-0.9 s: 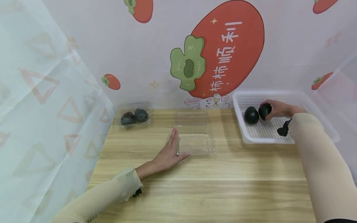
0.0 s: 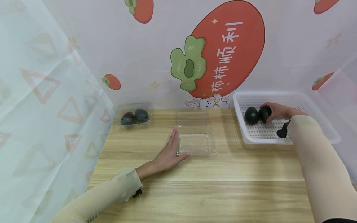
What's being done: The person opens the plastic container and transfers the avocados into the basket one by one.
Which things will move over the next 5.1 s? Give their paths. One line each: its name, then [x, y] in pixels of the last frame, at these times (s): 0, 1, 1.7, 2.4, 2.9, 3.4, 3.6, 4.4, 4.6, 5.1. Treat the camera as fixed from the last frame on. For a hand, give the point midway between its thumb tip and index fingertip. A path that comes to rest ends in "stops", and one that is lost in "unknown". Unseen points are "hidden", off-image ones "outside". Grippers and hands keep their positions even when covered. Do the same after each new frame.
left hand: [183, 142] [183, 142] [182, 141] [181, 140] [177, 134] [177, 127] [178, 125] [188, 130] [189, 131] [188, 133]
right hand: [266, 116] [264, 114] [261, 107] [256, 102] [241, 104] [229, 114] [224, 122] [213, 135] stops

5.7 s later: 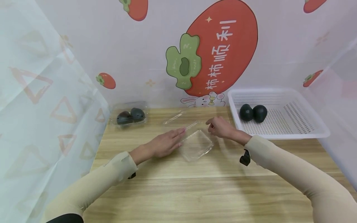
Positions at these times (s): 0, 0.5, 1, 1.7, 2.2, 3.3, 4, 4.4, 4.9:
empty clear plastic clamshell container: [187, 132] [187, 135] [185, 137] [186, 140] [183, 140] [167, 143] [156, 145] [147, 146] [139, 147]
left hand: [183, 139] [185, 145] [187, 148] [186, 148] [184, 148] [167, 154] [156, 157] [148, 157] [139, 157]
right hand: [208, 127] [205, 124] [202, 123] [216, 127] [208, 125] [190, 126] [177, 127] [169, 127] [161, 128]

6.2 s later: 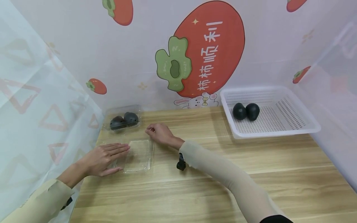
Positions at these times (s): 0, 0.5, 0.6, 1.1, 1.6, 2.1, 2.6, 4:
left hand: [124, 160] [121, 144] [118, 135] [98, 115] [99, 114] [104, 117] [108, 118] [115, 119]
right hand: [145, 131] [146, 124] [145, 122] [142, 116] [141, 115] [139, 121] [138, 121] [144, 121]

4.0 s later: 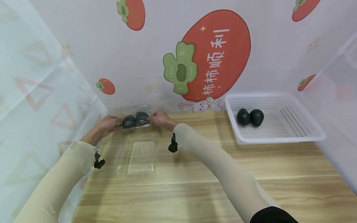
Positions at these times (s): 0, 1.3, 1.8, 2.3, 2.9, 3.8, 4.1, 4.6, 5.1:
clear plastic clamshell container with two avocados: [136, 119] [161, 118] [170, 120] [177, 122] [186, 128] [188, 134] stops
left hand: [121, 119] [146, 123] [154, 122] [162, 121] [172, 128] [174, 137] [171, 137] [172, 128] [173, 124]
right hand: [150, 122] [177, 121] [186, 123] [193, 125] [203, 134] [204, 139] stops

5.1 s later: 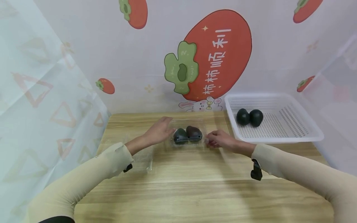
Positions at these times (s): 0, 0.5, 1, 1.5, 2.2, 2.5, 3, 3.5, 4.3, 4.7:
left hand: [174, 123] [186, 127] [198, 134] [205, 140] [206, 144] stops
right hand: [207, 137] [209, 141] [208, 144] [208, 145] [206, 145] [206, 145] [206, 145] [207, 146] [206, 144] [206, 144]

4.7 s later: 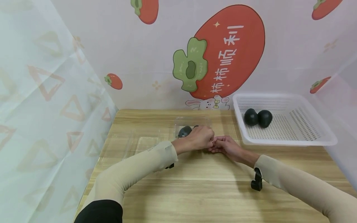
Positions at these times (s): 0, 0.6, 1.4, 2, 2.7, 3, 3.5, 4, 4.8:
left hand: [211, 144] [211, 143] [207, 135] [191, 140] [184, 153] [177, 148] [175, 143] [177, 142] [178, 144]
right hand: [212, 143] [212, 143] [214, 144] [217, 136] [206, 134] [198, 134] [187, 138] [182, 140] [180, 142]

